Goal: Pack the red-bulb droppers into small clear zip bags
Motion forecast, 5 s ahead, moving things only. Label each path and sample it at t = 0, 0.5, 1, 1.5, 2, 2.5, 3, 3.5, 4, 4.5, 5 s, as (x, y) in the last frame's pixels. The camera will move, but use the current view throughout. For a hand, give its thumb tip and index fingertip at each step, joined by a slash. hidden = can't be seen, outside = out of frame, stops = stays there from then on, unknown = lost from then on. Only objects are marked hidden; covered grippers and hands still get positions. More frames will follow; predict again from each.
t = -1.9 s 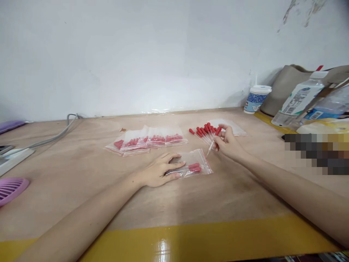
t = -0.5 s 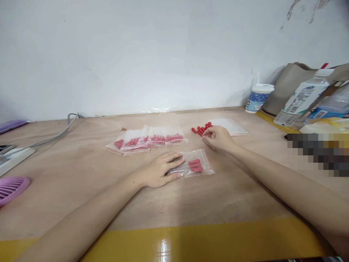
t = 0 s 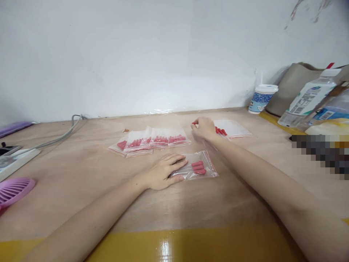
red-bulb dropper: (200, 129) (219, 145) (215, 149) (203, 160) (191, 162) (190, 162) (190, 162) (190, 162) hidden hidden hidden
red-bulb dropper: hidden hidden hidden hidden hidden (212, 134) (212, 126) (213, 147) (203, 155) (194, 157) (193, 158)
right hand: (193, 124)/(195, 124) (224, 133)/(230, 134) (221, 139)/(227, 141) (208, 162)/(210, 158) (202, 157)/(201, 160) (205, 130)/(205, 131) (205, 119)/(205, 120) (221, 136)/(224, 141) (210, 155)/(211, 154) (202, 149)/(208, 153) (201, 158)/(203, 156)

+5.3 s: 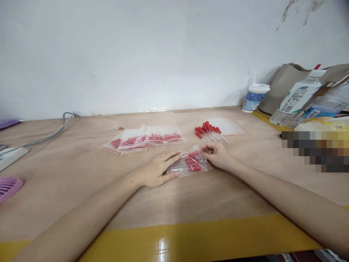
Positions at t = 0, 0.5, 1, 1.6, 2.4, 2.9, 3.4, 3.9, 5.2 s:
small clear zip bag: (189, 162) (189, 161) (190, 161) (203, 122) (182, 133) stops
small clear zip bag: hidden hidden hidden hidden hidden (221, 126) (182, 170) (187, 169) (187, 164)
red-bulb dropper: hidden hidden hidden hidden hidden hidden hidden (212, 128) (198, 160)
left hand: (178, 174)/(185, 155) (178, 174)/(185, 158) (178, 175)/(185, 156) (178, 173)/(182, 155) (178, 173)/(182, 158) (178, 174)/(182, 158) (164, 153)/(168, 142) (179, 176)/(184, 167) (179, 175)/(184, 156)
right hand: (197, 155)/(199, 153) (197, 155)/(196, 156) (197, 147)/(198, 149) (215, 120)/(214, 118) (219, 124)/(221, 124) (228, 123)/(230, 125) (190, 164)/(191, 163) (205, 122)/(208, 124) (206, 161)/(208, 157)

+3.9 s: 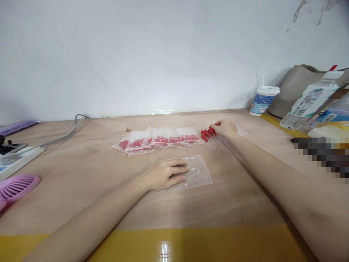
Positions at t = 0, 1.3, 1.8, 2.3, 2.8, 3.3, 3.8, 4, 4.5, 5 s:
small clear zip bag: (193, 172) (193, 167) (194, 166) stops
red-bulb dropper: (219, 131) (205, 164) (200, 162) (198, 166) (193, 169) stops
red-bulb dropper: hidden hidden hidden hidden hidden (224, 136) (219, 127) (227, 127) (209, 155) (196, 162)
left hand: (185, 179)/(191, 170) (186, 178)/(190, 159) (185, 176)/(192, 160) stops
right hand: (211, 124)/(214, 126) (214, 165)/(215, 160) (210, 163)/(212, 159) (208, 165)/(209, 165) (209, 158)/(211, 167) (216, 136)/(219, 137) (211, 122)/(213, 122) (224, 116)/(228, 118) (216, 151)/(218, 150) (206, 162)/(204, 161)

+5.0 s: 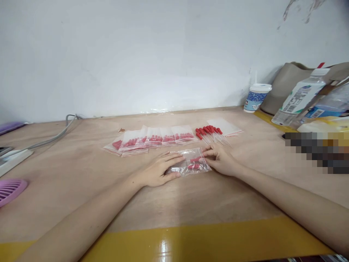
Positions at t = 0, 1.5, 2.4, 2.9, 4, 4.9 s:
red-bulb dropper: hidden (218, 143) (195, 159) (186, 161) (186, 161) hidden
red-bulb dropper: hidden hidden hidden hidden (212, 143) (188, 157)
right hand: (200, 160)/(198, 159) (218, 136)/(223, 131) (205, 158)/(200, 157) (203, 151)/(199, 149) (216, 137)/(221, 135) (196, 156)/(196, 157)

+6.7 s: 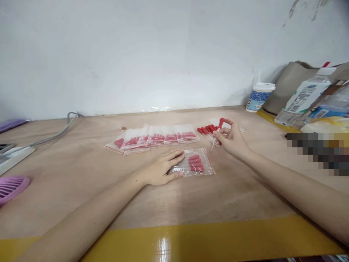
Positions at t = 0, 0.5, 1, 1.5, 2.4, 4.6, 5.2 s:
small clear zip bag: (193, 162) (193, 162) (194, 162) (194, 161) (193, 160) (171, 134) (171, 134)
small clear zip bag: hidden hidden hidden hidden hidden (224, 126) (189, 148)
red-bulb dropper: (217, 134) (220, 141) (211, 147) (201, 154) (187, 155) hidden hidden
pile of filled zip bags: (147, 138) (147, 138) (147, 138) (147, 138) (147, 138) (139, 141) (139, 139)
right hand: (213, 131)/(221, 120) (215, 139)/(225, 133) (212, 143)/(217, 142) (207, 157)/(202, 154) (211, 153)/(200, 146) (232, 125)/(241, 128) (196, 136)/(201, 133)

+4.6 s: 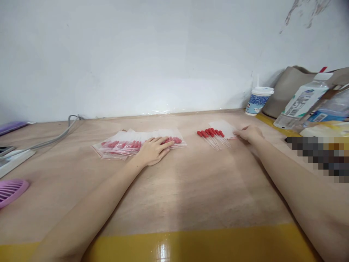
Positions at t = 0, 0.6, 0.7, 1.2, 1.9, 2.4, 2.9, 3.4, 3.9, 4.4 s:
small clear zip bag: (224, 130) (189, 152) (185, 167) (190, 165) (188, 164) (190, 163) (189, 162) (189, 162) (190, 162) (193, 161)
red-bulb dropper: hidden hidden hidden (210, 137) (211, 146) (205, 150) (200, 160) (194, 164) (188, 168) (191, 169)
left hand: (169, 149)/(174, 143) (158, 152)/(159, 137) (156, 155)/(158, 139) (181, 178)/(188, 166) (181, 176)/(186, 165) (181, 175)/(187, 159) (181, 174)/(186, 159) (182, 177)/(187, 159) (182, 176)/(187, 158) (181, 173)/(179, 168)
right hand: (232, 129)/(241, 131) (196, 140)/(201, 137) (190, 155)/(194, 149) (205, 138)/(206, 134) (210, 139)/(216, 133) (208, 145)/(212, 142) (205, 163)/(206, 159) (199, 164)/(198, 162) (199, 160)/(201, 161) (204, 146)/(207, 144)

